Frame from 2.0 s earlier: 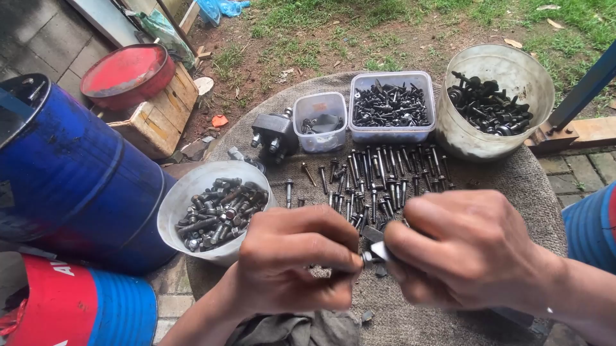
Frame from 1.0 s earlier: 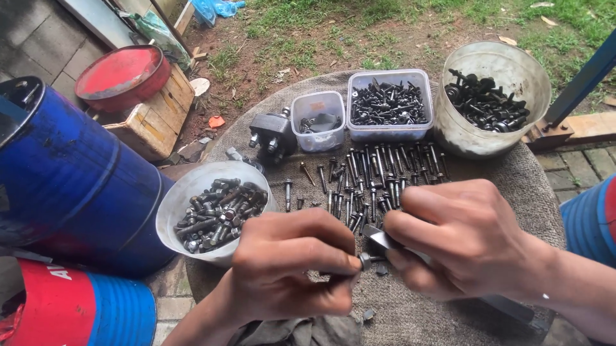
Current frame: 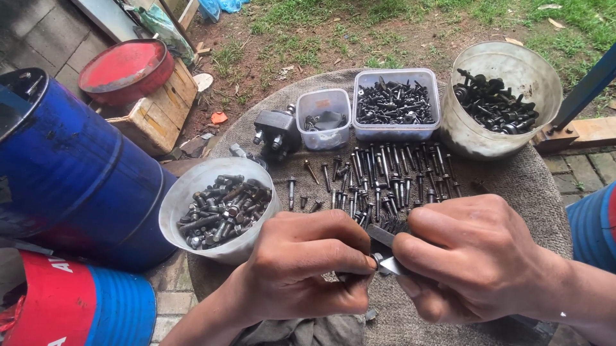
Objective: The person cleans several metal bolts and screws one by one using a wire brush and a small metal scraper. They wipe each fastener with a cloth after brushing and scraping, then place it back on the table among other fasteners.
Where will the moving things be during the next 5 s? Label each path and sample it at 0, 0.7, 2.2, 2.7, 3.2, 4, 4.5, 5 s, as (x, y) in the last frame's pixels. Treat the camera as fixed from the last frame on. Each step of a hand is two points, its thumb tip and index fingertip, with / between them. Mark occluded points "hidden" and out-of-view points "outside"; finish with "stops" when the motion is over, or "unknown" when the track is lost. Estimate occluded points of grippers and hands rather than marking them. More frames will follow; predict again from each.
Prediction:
flat metal scraper blade: (390, 264) (390, 266) (389, 265) (388, 263) (388, 263) (390, 264) (400, 250) (391, 255)
left hand: (375, 271)/(370, 267) (374, 271)/(369, 266) (375, 274)/(368, 267) (373, 266)/(367, 264) (374, 265)/(365, 262) (371, 259)/(369, 258) (373, 257)/(369, 249) (369, 255)/(369, 250)
right hand: (404, 266)/(415, 258) (405, 268)/(419, 263) (403, 269)/(428, 268) (404, 280)/(427, 269) (407, 295)/(427, 269) (403, 270)/(418, 260) (408, 260)/(411, 242) (399, 261)/(416, 256)

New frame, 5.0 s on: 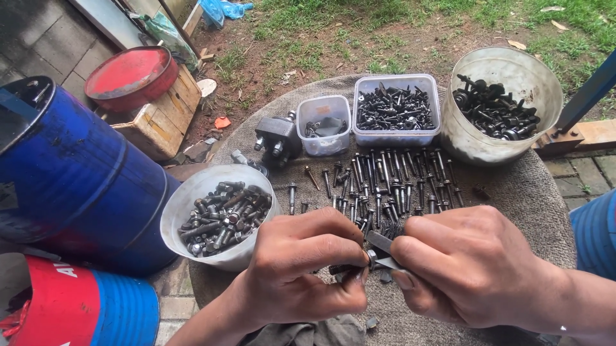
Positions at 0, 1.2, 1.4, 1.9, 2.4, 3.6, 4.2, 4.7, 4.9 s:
short hex-head bolt: (369, 259) (352, 252) stops
flat metal scraper blade: (388, 262) (373, 185) (372, 180) (387, 151) (399, 146) (372, 178) (355, 283) (358, 261) (358, 261)
left hand: (365, 263)/(365, 258) (336, 253)/(337, 252) (331, 251)/(327, 254) (340, 215)/(332, 215) (354, 230)/(342, 223) (253, 186)/(255, 186) (224, 204)/(224, 200) (243, 194)/(239, 187) (236, 198)/(242, 192)
right hand: (396, 269)/(413, 264) (374, 195)/(376, 190) (375, 189)/(376, 184) (388, 163)/(388, 167) (386, 158)/(400, 162) (366, 192)/(365, 185) (346, 303)/(341, 268) (282, 199)/(276, 191) (269, 181)/(263, 179)

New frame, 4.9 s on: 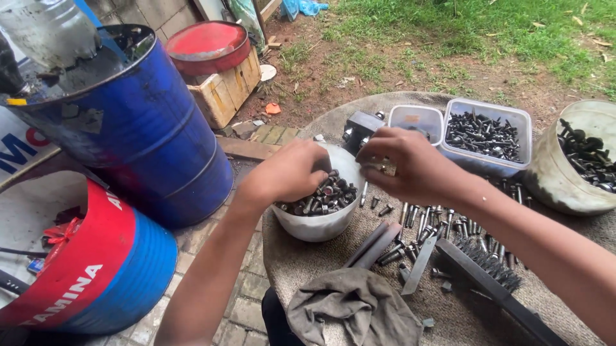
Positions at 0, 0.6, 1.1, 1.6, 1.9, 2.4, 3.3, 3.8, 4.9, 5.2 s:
left hand: (325, 176)/(327, 172) (305, 177)/(308, 174) (326, 182)/(324, 175) (324, 176)/(323, 171) (326, 179)/(328, 174) (335, 187)/(336, 178) (352, 182)/(350, 170) (350, 181)/(353, 170) (319, 177)/(318, 177) (322, 172)/(320, 177)
right hand: (365, 168)/(358, 165) (353, 171)/(349, 165) (353, 162)/(351, 159) (354, 161)/(352, 162) (350, 164)/(346, 167) (345, 171)/(335, 173) (344, 186)/(352, 183) (343, 185)/(350, 183) (356, 174)/(362, 174) (364, 176)/(370, 176)

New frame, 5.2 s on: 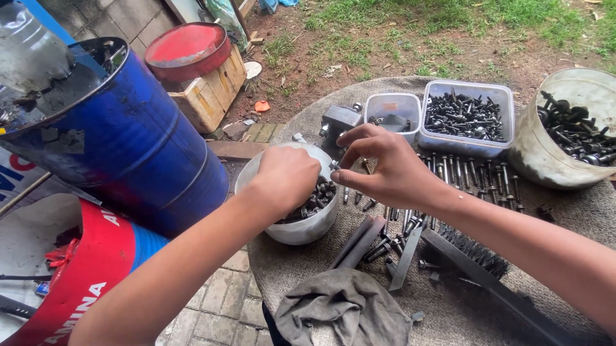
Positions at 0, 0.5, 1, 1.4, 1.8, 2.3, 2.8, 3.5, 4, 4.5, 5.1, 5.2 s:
dark flanged hex bolt: hidden hidden hidden hidden hidden hidden hidden hidden hidden (289, 153) (369, 211) (382, 210)
left hand: (304, 171)/(302, 176) (308, 171)/(304, 173) (304, 176)/(305, 172) (302, 176)/(302, 168) (302, 175)/(303, 166) (295, 169)/(299, 162) (302, 162)/(299, 164) (303, 163)/(301, 169) (302, 166)/(303, 167) (292, 161)/(288, 158) (379, 241)/(375, 199) (392, 241)/(389, 199)
right hand: (336, 175)/(344, 174) (337, 180)/(346, 178) (330, 180)/(323, 174) (321, 177)/(320, 176) (314, 170)/(317, 168) (307, 172)/(300, 169) (315, 172)/(309, 169) (315, 172)/(308, 173) (313, 173)/(308, 172) (291, 163)/(296, 162) (361, 236)/(382, 226) (377, 240)/(389, 228)

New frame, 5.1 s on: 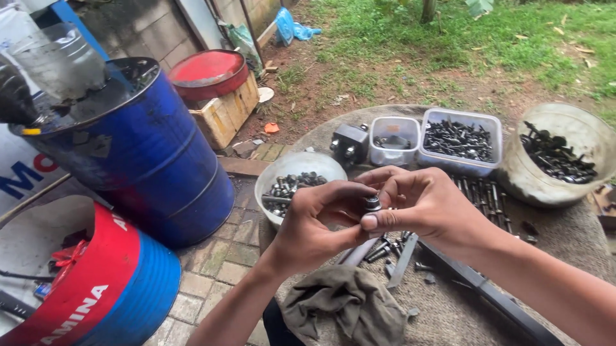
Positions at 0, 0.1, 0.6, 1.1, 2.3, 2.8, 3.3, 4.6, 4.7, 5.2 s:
flat metal scraper blade: (402, 261) (402, 261) (402, 261) (402, 261) (402, 261) (402, 261) hidden hidden hidden (453, 214)
dark flanged hex bolt: (371, 204) (381, 204) (421, 166) (424, 172) (444, 196) (452, 207) hidden (425, 191) (434, 196) (435, 193)
grey cloth rag: (345, 303) (345, 303) (345, 303) (345, 303) (434, 251) (468, 240) (468, 243) (365, 265) stops
left hand: (378, 226)/(376, 193) (389, 229)/(388, 195) (417, 175)/(427, 150) (418, 180)/(423, 167) (439, 205)/(445, 190) (444, 213)/(447, 200) (448, 223)/(451, 205) (417, 202)/(418, 186) (429, 205)/(431, 186) (425, 200)/(439, 180)
right hand: (363, 224)/(381, 220) (376, 227)/(387, 221) (409, 236)/(400, 230) (405, 265)/(415, 261) (447, 223)/(447, 200) (464, 211)/(444, 198) (463, 217)/(450, 209) (405, 274)/(401, 256) (415, 263)/(412, 254) (439, 239)/(447, 208)

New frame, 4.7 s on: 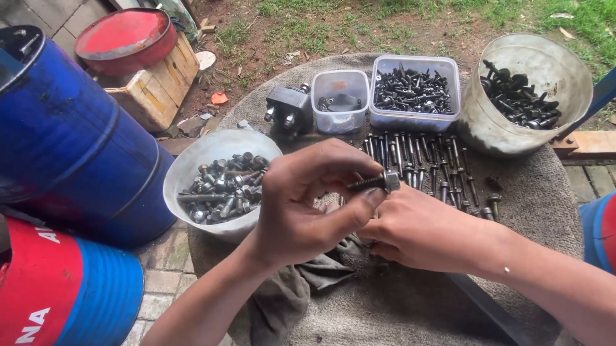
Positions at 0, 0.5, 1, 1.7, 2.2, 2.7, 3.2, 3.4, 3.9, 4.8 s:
flat metal scraper blade: hidden (408, 196) (484, 141) (413, 181) (406, 194) (400, 194) (399, 200) (398, 198) (400, 199) (405, 204)
dark flanged hex bolt: (383, 181) (383, 180) (412, 118) (386, 183) (387, 187) (383, 184) (386, 191) (385, 190) (390, 192) (396, 200)
left hand: (378, 195)/(378, 168) (371, 191)/(387, 161) (397, 146)/(405, 105) (384, 202)/(376, 174) (389, 202)/(379, 188) (383, 205)/(378, 190) (386, 213)/(381, 198) (386, 209)/(380, 199) (390, 209)/(384, 201) (391, 214)/(387, 192)
right hand: (376, 246)/(372, 236) (398, 225)/(404, 185) (477, 167)/(475, 152) (415, 186)/(404, 215) (411, 198)/(405, 233) (404, 198)/(402, 234) (404, 201)/(411, 244) (404, 201)/(414, 244) (404, 207)/(419, 244) (410, 217)/(424, 238)

